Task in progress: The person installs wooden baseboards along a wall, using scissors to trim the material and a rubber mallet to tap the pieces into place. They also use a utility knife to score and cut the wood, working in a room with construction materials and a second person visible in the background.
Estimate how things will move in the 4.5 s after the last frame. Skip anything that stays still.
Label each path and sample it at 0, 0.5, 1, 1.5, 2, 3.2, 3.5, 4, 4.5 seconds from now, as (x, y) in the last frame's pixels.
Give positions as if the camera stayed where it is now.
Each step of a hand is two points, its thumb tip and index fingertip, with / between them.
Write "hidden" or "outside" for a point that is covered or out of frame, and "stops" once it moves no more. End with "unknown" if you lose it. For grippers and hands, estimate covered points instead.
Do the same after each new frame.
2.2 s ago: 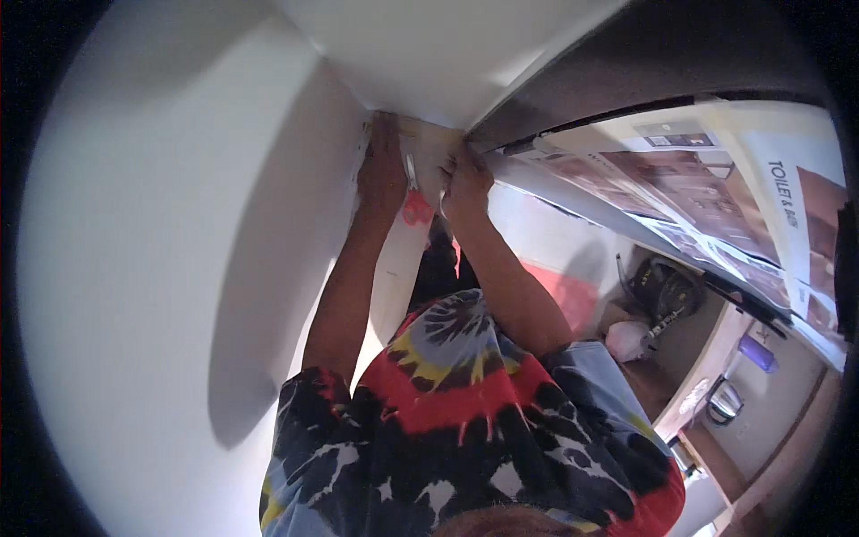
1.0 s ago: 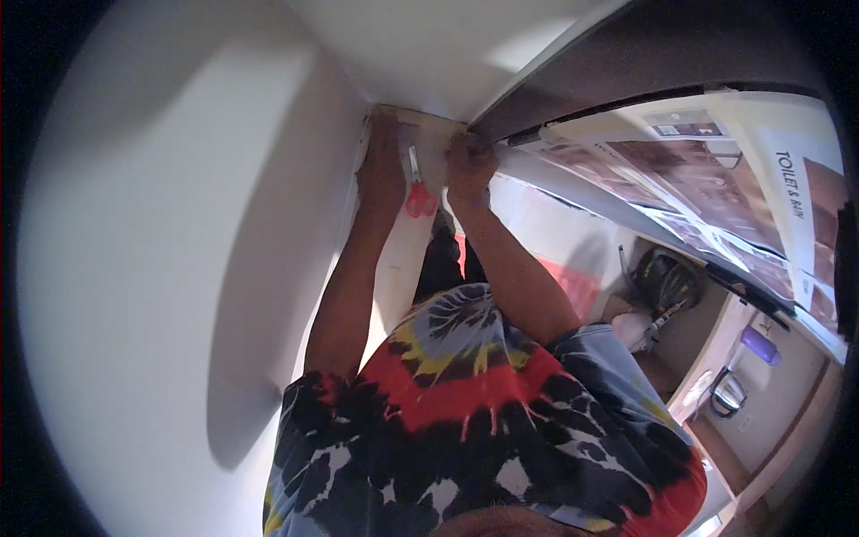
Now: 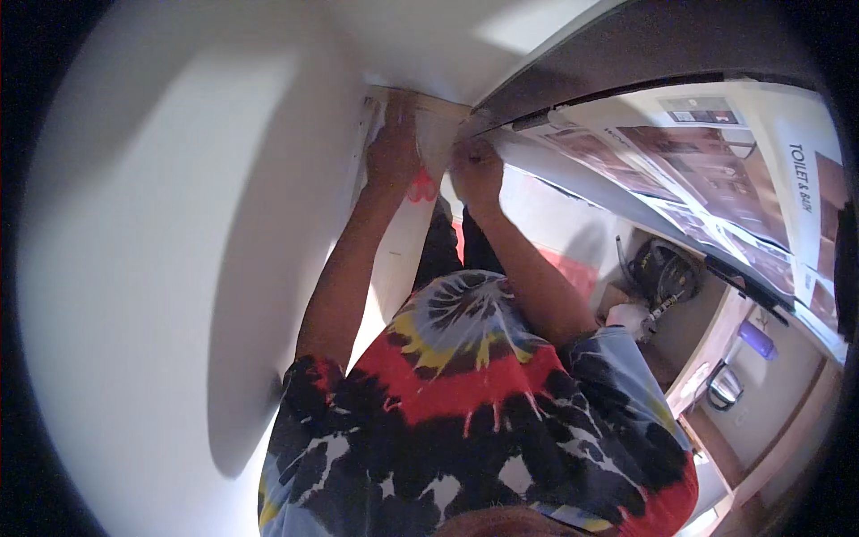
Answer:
red-handled scissors: (423, 183) (424, 181) (425, 179) (453, 171) (457, 162) (456, 157) stops
left hand: (403, 136)/(403, 95) (422, 140)/(426, 117) (411, 140)/(407, 132) (451, 119)/(449, 132) (460, 114)/(456, 126) stops
right hand: (451, 149)/(455, 148) (418, 190)/(423, 181) (426, 193)/(428, 176) (450, 186)/(453, 168) (451, 178)/(451, 160) (453, 174)/(452, 158) stops

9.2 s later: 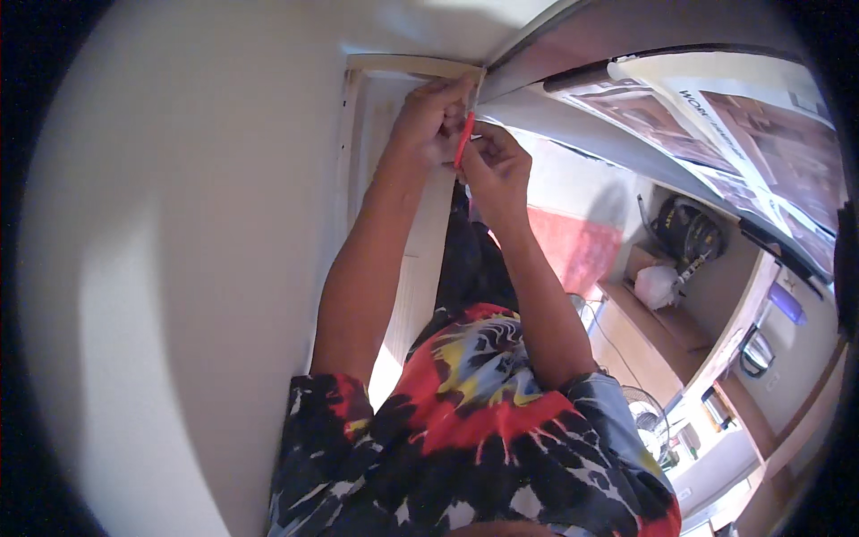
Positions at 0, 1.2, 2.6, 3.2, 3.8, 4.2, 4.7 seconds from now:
red-handled scissors: (470, 122) (473, 121) (476, 120) (475, 121) (473, 120) (481, 176) (426, 233)
right hand: (459, 142)/(463, 130) (457, 140)/(459, 127) (456, 141)/(458, 126) (456, 140)/(457, 126) (453, 140)/(454, 123) (465, 196)/(474, 177) (430, 242)/(427, 233)

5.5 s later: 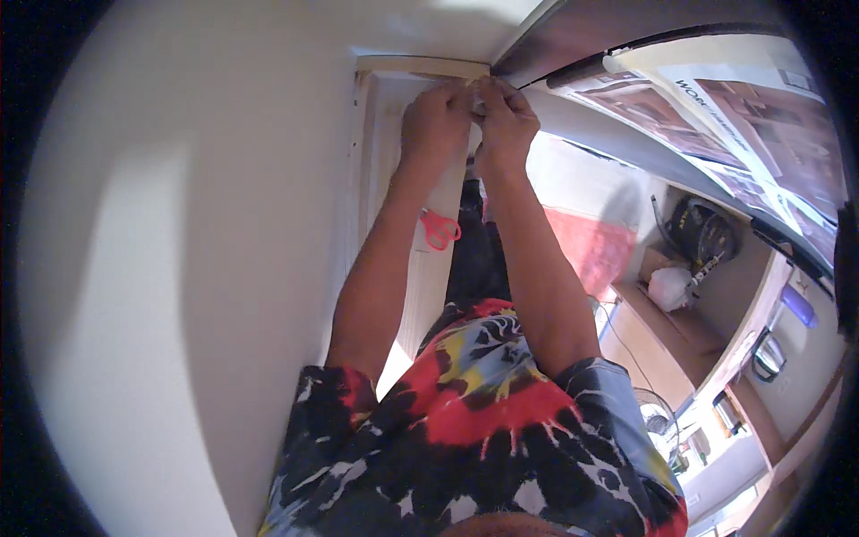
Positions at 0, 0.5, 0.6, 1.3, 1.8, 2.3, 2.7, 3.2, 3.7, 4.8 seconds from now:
left hand: (462, 95)/(456, 90) (405, 105)/(398, 67) (403, 105)/(397, 66) (403, 107)/(408, 58) (455, 117)/(469, 72) (455, 111)/(457, 65) (455, 119)/(462, 70) (433, 152)/(426, 126) (480, 310)/(472, 304) (522, 353)/(519, 348)
right hand: (487, 82)/(487, 81) (484, 81)/(482, 82) (483, 79)/(484, 81) (485, 79)/(486, 82) (485, 80)/(483, 82) (491, 92)/(487, 92) (507, 123)/(508, 110) (460, 102)/(441, 66) (401, 96)/(378, 77) (377, 44)/(379, 32)

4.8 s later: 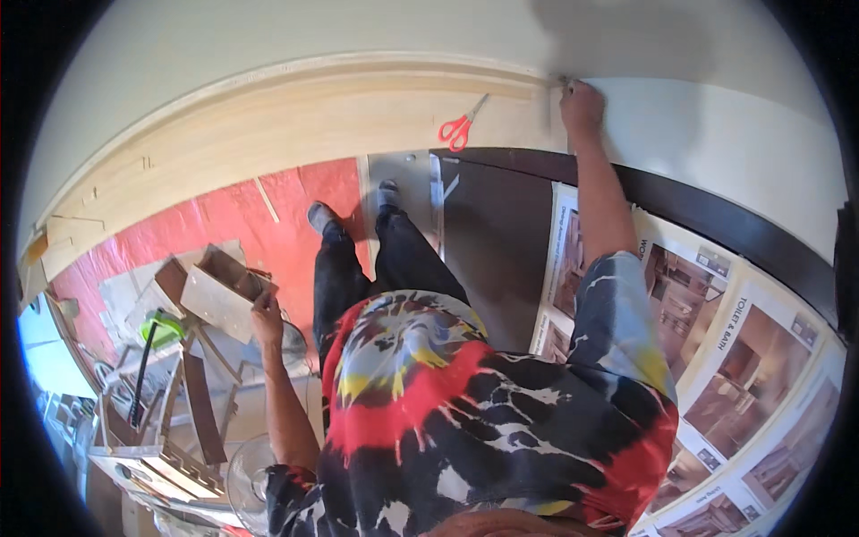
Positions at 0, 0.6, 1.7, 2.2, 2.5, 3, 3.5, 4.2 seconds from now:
left hand: (272, 296)/(271, 290) (303, 309)/(299, 305) (306, 295)/(303, 291) (307, 280)/(302, 276) (318, 254)/(314, 249) (521, 98)/(509, 106) (542, 95)/(560, 88) (537, 94)/(556, 91)
right hand: (565, 90)/(572, 92) (570, 101)/(575, 101) (568, 99)/(575, 97) (568, 104)/(572, 98) (551, 130)/(556, 132) (561, 97)/(531, 93) (550, 91)/(547, 96) (546, 96)/(539, 100)

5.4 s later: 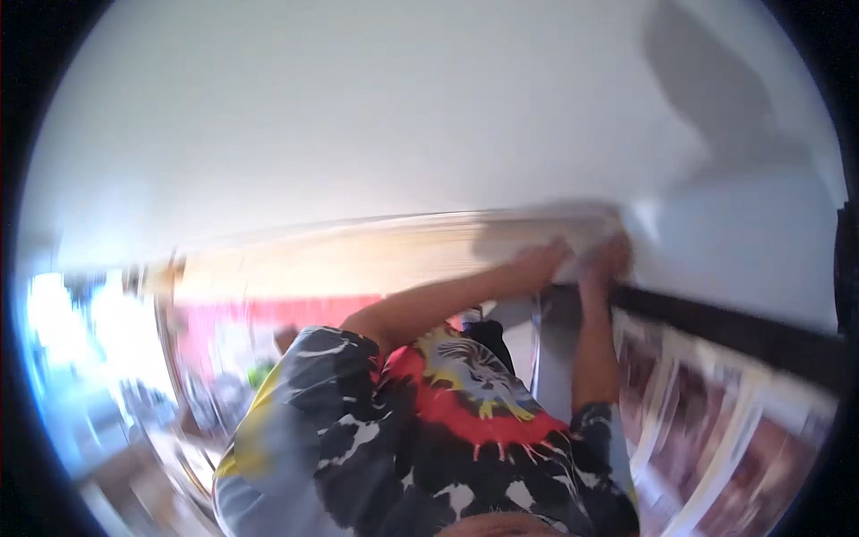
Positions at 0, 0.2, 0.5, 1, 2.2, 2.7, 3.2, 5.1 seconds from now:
rubber mallet with wooden handle: hidden hidden (180, 477) (180, 477) (168, 459) (223, 481) (226, 481) (132, 420)
left hand: (546, 270)/(558, 252) (449, 332)/(451, 319) (375, 386)/(371, 382) (325, 413)/(330, 415) (180, 454)/(183, 457) (209, 482)/(218, 486) (208, 483)/(213, 484) (159, 406)/(162, 413)
right hand: (592, 242)/(614, 231) (601, 236)/(616, 223) (535, 232)/(540, 220) (250, 498)/(247, 500) (185, 336)/(187, 332) (154, 345)/(157, 340) (147, 353)/(150, 350) (149, 418)/(157, 412)

